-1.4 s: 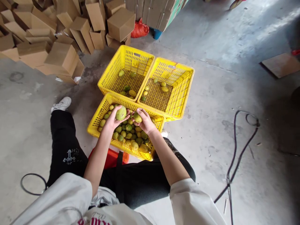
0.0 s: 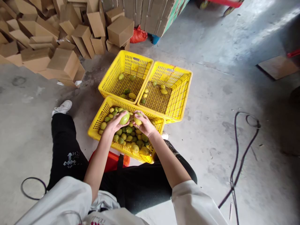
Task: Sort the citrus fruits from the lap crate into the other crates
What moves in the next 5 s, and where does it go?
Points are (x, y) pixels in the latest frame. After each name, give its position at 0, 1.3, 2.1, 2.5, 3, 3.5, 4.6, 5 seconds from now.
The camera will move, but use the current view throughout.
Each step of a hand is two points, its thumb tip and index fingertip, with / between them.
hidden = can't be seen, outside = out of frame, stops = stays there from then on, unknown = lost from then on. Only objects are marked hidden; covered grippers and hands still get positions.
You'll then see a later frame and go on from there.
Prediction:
left hand: (127, 112)/(127, 112) (119, 108)/(127, 111) (121, 109)/(128, 113) (124, 110)/(126, 112) (123, 111)/(126, 113) (127, 112)/(126, 112) (121, 110)/(126, 111) (124, 109)/(124, 110)

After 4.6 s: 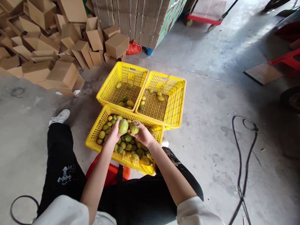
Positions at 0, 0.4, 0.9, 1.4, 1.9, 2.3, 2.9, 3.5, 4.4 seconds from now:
large green citrus fruit: (123, 126) (120, 125) (122, 125) (126, 125) (125, 125) (128, 125) (124, 123) (123, 125) (119, 99)
small yellow-green citrus fruit: (135, 128) (134, 128) (133, 127) (138, 128) (137, 126) (141, 126) (142, 128) (138, 125) (164, 105)
left hand: (118, 118)/(124, 119) (122, 118)/(122, 119) (119, 118)/(123, 118) (123, 119)/(125, 120) (125, 120)/(124, 122) (126, 121)/(127, 122) (124, 120)/(124, 121) (124, 121)/(126, 122) (129, 111)/(113, 98)
right hand: (134, 125)/(133, 122) (132, 125)/(134, 122) (136, 126)/(133, 121) (134, 129)/(137, 126) (137, 128)/(137, 125) (138, 125)/(141, 126) (139, 127)/(141, 124) (139, 126)/(139, 120) (149, 119)/(174, 106)

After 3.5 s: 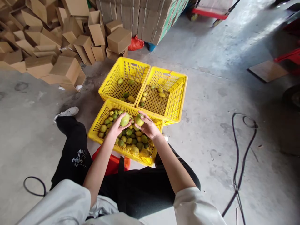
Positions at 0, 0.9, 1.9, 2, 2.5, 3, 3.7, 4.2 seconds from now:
large green citrus fruit: (125, 119) (121, 94) (114, 92) stops
small yellow-green citrus fruit: (139, 120) (165, 100) (150, 89) stops
left hand: (126, 113)/(128, 115) (130, 104)/(116, 91) (120, 145)/(118, 146) (120, 146)/(118, 147) (120, 146)/(118, 147) (119, 146)/(119, 147) (111, 131)/(111, 129) (111, 134)/(111, 132)
right hand: (140, 118)/(140, 113) (149, 112)/(175, 100) (144, 131)/(143, 126) (145, 130)/(144, 126) (146, 133)/(145, 131) (138, 119)/(136, 117) (129, 121)/(128, 120) (137, 126)/(138, 125)

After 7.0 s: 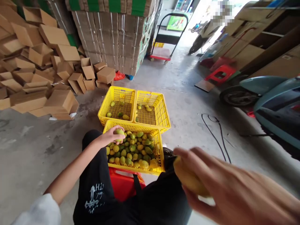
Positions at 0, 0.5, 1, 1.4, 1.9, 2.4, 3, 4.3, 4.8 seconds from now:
scarred green citrus fruit: (192, 177) (150, 135) (139, 139) (142, 136) (144, 137) stops
left hand: (126, 136)/(124, 132) (124, 123)/(125, 126) (125, 128)/(122, 129) (115, 125)/(122, 128) (123, 124)/(120, 127) (118, 124)/(121, 128) (122, 125)/(120, 130) (121, 126)/(119, 129) (121, 128)/(119, 129)
right hand: (178, 172)/(168, 147) (152, 132)/(149, 131) (141, 133)/(136, 135) (145, 132)/(142, 132) (148, 131)/(145, 132) (145, 131)/(143, 133) (145, 132)/(142, 133) (143, 133)/(142, 134) (148, 132)/(145, 135)

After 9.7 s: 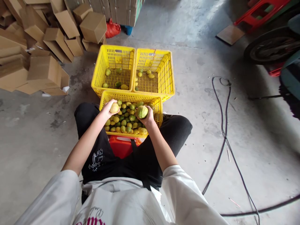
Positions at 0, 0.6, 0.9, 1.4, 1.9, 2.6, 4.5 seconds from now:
scarred green citrus fruit: (142, 112) (142, 110) (143, 112) (142, 112) (142, 113) (142, 114) (135, 123)

